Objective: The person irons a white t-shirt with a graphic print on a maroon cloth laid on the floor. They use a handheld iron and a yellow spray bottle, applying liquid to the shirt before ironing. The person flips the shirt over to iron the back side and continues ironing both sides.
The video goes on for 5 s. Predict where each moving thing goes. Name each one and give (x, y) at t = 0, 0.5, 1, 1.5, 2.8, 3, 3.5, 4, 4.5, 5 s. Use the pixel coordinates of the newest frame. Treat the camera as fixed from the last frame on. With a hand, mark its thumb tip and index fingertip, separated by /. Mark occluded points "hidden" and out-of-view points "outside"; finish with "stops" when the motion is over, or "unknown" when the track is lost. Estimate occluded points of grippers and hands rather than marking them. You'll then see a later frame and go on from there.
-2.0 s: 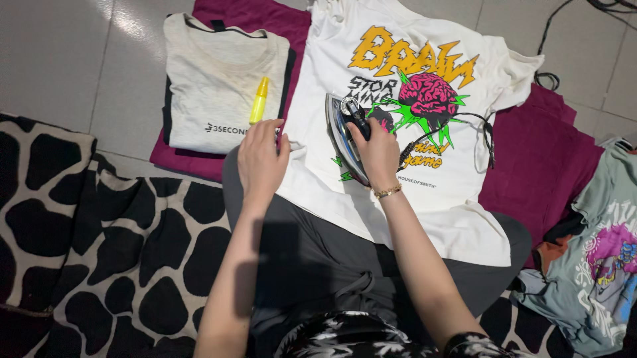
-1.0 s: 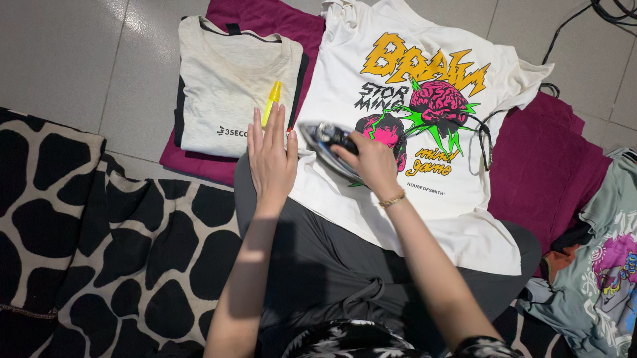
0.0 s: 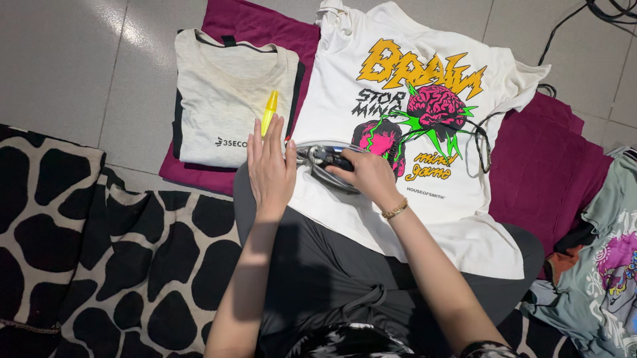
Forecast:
handheld clothes iron: (331, 165) (329, 149) (366, 159) (393, 160) (378, 138) (357, 145) (347, 135) (347, 104) (344, 124) (342, 137)
left hand: (292, 143)/(279, 119) (289, 141)/(278, 117) (291, 140)/(281, 119) (329, 139)/(318, 113) (311, 124)/(290, 94) (311, 125)/(290, 96) (312, 126)/(290, 97) (309, 118)/(291, 96) (303, 112)/(290, 95) (299, 109)/(289, 92)
right hand: (328, 169)/(343, 158) (325, 148)/(341, 144) (362, 153)/(379, 150) (392, 155)/(406, 162) (378, 138)/(392, 137) (359, 151)/(375, 145) (349, 140)/(364, 135) (345, 101)/(362, 98) (344, 124)/(362, 122) (340, 144)/(354, 137)

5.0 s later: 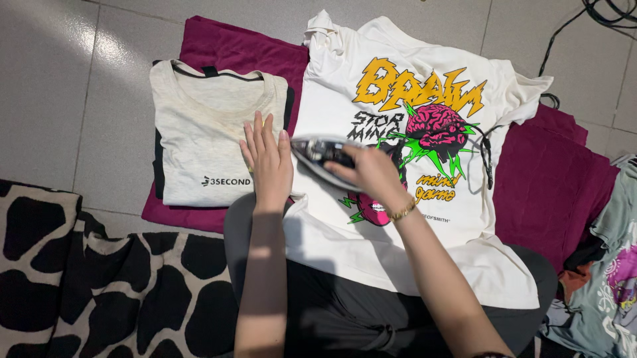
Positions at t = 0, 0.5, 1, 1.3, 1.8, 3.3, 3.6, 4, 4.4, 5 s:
handheld clothes iron: (329, 160) (348, 172) (384, 179) (382, 190) (371, 180) (357, 125) (346, 156) (382, 154) (376, 200) (395, 202)
left hand: (283, 135)/(271, 116) (289, 134)/(281, 117) (323, 152)/(309, 126) (337, 160)/(323, 132) (327, 160)/(315, 134) unknown
right hand: (328, 168)/(342, 158) (347, 174)/(364, 170) (384, 174)/(400, 177) (387, 196)/(401, 186) (376, 187)/(389, 176) (356, 121)/(375, 121) (347, 164)/(361, 157) (381, 148)/(398, 150) (377, 206)/(390, 199) (398, 208)/(410, 202)

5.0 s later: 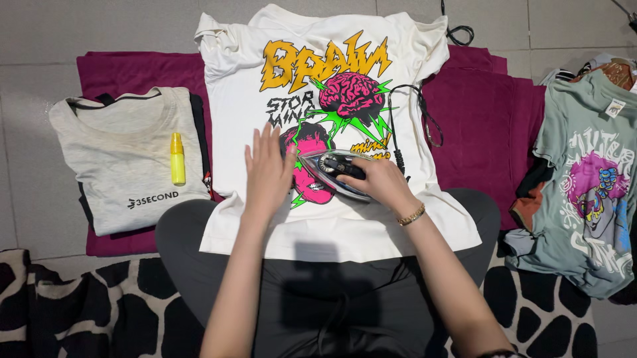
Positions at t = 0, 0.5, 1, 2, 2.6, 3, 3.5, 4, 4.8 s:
handheld clothes iron: (337, 173) (365, 155) (371, 141) (335, 153) (329, 148) (322, 110) (310, 135) (310, 157) (308, 185)
left hand: (294, 150)/(275, 128) (305, 165)/(286, 143) (306, 166)/(288, 143) (304, 164)/(283, 142) (296, 156)/(279, 139) (291, 156)/(275, 140) (287, 154)/(270, 137) (280, 151)/(265, 134) (266, 152)/(250, 135)
right hand: (340, 177)/(354, 169) (366, 149)/(380, 150) (373, 128)/(388, 141) (335, 154)/(350, 143) (328, 149)/(343, 135) (320, 102)/(338, 101) (309, 134)/(325, 121) (309, 163)/(323, 154) (303, 188)/(317, 177)

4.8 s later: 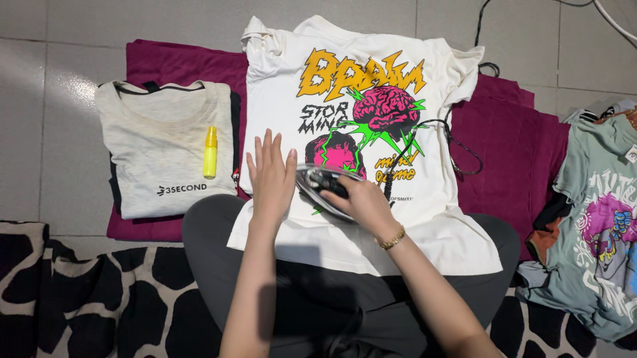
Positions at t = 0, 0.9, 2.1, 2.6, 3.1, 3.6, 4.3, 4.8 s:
handheld clothes iron: (327, 190) (311, 168) (284, 184) (285, 185) (285, 188) (285, 188) (293, 167) (297, 156)
left hand: (293, 154)/(278, 135) (247, 181)/(218, 159) (237, 184)/(217, 165) (235, 184)/(217, 165) (235, 184)/(219, 167) (235, 185)/(219, 168) (248, 158)/(224, 137) (260, 134)/(227, 109)
right hand: (323, 193)/(337, 183) (304, 163)/(320, 155) (281, 189)/(298, 182) (284, 195)/(299, 183) (285, 196)/(300, 184) (285, 198)/(299, 185) (290, 164)/(308, 155) (294, 152)/(313, 146)

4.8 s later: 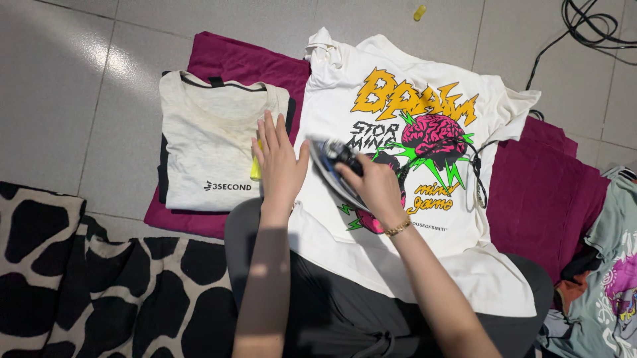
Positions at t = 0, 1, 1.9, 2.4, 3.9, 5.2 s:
handheld clothes iron: (338, 170) (335, 153) (333, 146) (333, 166) (334, 129) (342, 180)
right hand: (337, 166)/(356, 162) (335, 149)/(351, 148) (331, 139)/(349, 136) (331, 171)/(348, 168) (331, 124)/(348, 127) (344, 188)/(358, 181)

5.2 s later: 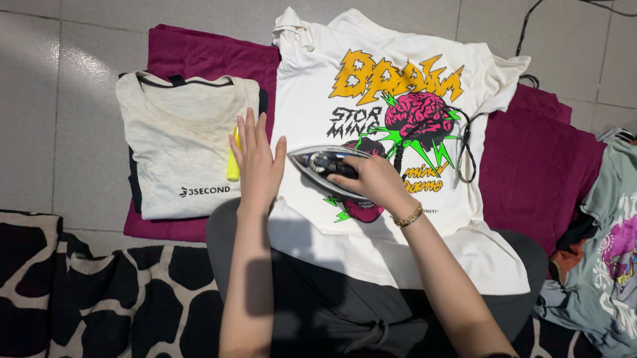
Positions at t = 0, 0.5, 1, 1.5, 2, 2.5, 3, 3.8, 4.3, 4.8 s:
handheld clothes iron: (328, 169) (338, 185) (371, 182) (403, 174) (380, 150) (361, 155) (351, 143) (370, 175) (382, 178) (421, 172)
left hand: (283, 140)/(262, 115) (303, 147)/(285, 119) (350, 160)/(336, 129) (343, 168)/(331, 140) (337, 163)/(320, 136) (333, 154)/(317, 128) (333, 152)/(316, 128) (336, 155)/(321, 131) (339, 158)/(324, 132) (356, 164)/(342, 138)
right hand: (331, 177)/(345, 169) (333, 192)/(347, 185) (371, 184)/(385, 180) (406, 166)/(416, 173) (382, 141)/(394, 146) (361, 154)/(375, 149) (352, 144)/(365, 140) (369, 183)/(382, 178) (381, 182)/(392, 179) (425, 162)/(433, 171)

